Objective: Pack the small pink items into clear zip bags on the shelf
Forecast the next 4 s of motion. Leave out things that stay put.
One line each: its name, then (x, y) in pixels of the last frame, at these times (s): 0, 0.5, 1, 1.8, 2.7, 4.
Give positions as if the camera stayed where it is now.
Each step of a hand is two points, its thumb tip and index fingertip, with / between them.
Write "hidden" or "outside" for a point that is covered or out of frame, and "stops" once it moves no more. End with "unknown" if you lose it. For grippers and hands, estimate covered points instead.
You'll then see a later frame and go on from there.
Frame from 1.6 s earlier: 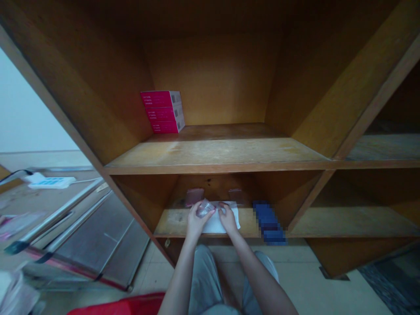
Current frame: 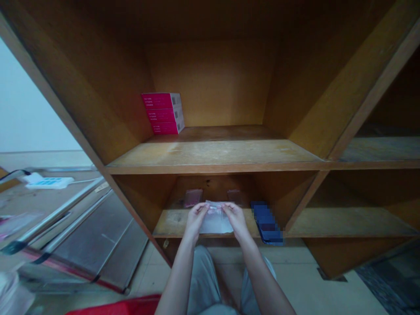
left hand: (209, 207)/(209, 206) (209, 207)/(210, 207) (211, 208)/(212, 210) (214, 210)/(215, 210) (212, 212)/(215, 210) (213, 216)/(214, 214)

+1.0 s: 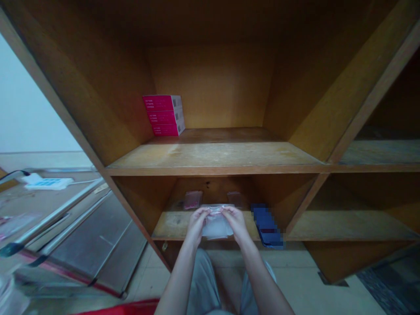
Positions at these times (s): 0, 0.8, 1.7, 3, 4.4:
left hand: (211, 210)/(212, 212) (214, 212)/(215, 212) (212, 214)/(214, 212) (213, 219)/(214, 217) (205, 218)/(206, 218)

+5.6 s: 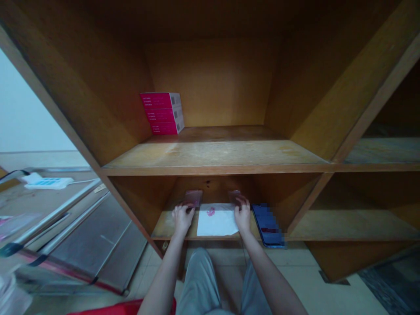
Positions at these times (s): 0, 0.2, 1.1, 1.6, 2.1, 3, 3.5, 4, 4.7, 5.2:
clear zip bag: (192, 199) (193, 198) (192, 201) (203, 214) (204, 218) (204, 219) (203, 220) (203, 218) stops
left hand: (193, 209)/(193, 206) (194, 208)/(193, 205) (182, 203)/(180, 202) (190, 211)/(189, 211) (198, 217)/(199, 213) (204, 216)/(202, 215) (203, 216)/(202, 215) (205, 216)/(204, 221) (200, 217)/(202, 220) (201, 215)/(204, 217)
right hand: (239, 206)/(236, 198) (239, 207)/(236, 198) (231, 203)/(229, 196) (209, 208)/(208, 211) (208, 211)/(209, 211) (207, 212)/(204, 218) (206, 214)/(204, 218) (205, 215)/(204, 219) (210, 215)/(208, 215) (211, 212)/(205, 215)

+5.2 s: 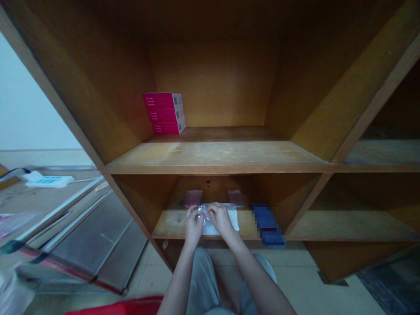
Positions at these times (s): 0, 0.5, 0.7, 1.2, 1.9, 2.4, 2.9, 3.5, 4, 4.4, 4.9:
left hand: (202, 214)/(204, 216) (195, 210)/(197, 209) (196, 211)/(195, 207) (195, 212)/(193, 207) (210, 226)/(209, 208) (206, 222)/(203, 208) (205, 224)/(203, 208) (207, 219)/(205, 204) (210, 220)/(208, 206) unknown
right hand: (212, 212)/(205, 214) (208, 212)/(207, 211) (207, 214)/(206, 214) (208, 221)/(208, 222) (207, 221)/(209, 222) (214, 209)/(212, 208) (221, 205)/(219, 201) (220, 205)/(218, 200) (222, 200)/(218, 196) (220, 199)/(212, 197) (218, 199)/(211, 199)

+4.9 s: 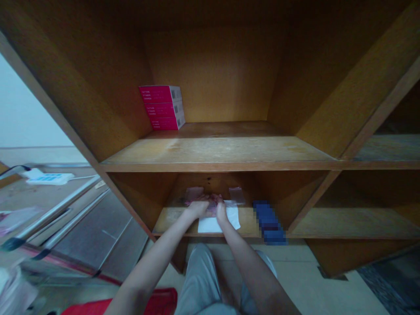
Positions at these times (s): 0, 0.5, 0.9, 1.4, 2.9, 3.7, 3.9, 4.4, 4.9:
left hand: (215, 215)/(214, 203) (216, 215)/(215, 203) (216, 216)/(214, 204) (215, 214)/(211, 205) (214, 214)/(210, 203) (212, 206)/(210, 198) (214, 216)/(212, 203) stops

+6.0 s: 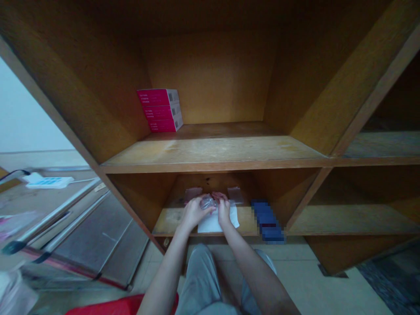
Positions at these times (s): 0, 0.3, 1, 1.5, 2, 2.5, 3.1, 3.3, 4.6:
clear zip bag: (208, 203) (207, 203) (213, 207) (210, 211) (211, 210) (214, 210) (213, 212) stops
left hand: (213, 208)/(208, 196) (211, 206)/(204, 194) (207, 208)/(207, 205) (206, 208)/(206, 207) (215, 217)/(214, 216) (211, 212)/(211, 209) (207, 205)/(208, 204) (207, 205)/(208, 205) (212, 206)/(213, 206)
right hand: (220, 197)/(217, 195) (217, 203)/(215, 200) (223, 202)/(221, 203) (221, 203)/(220, 204) (222, 202)/(221, 202) (224, 201)/(222, 204) (221, 203)/(219, 205) (221, 204)/(219, 206) (215, 205)/(214, 205)

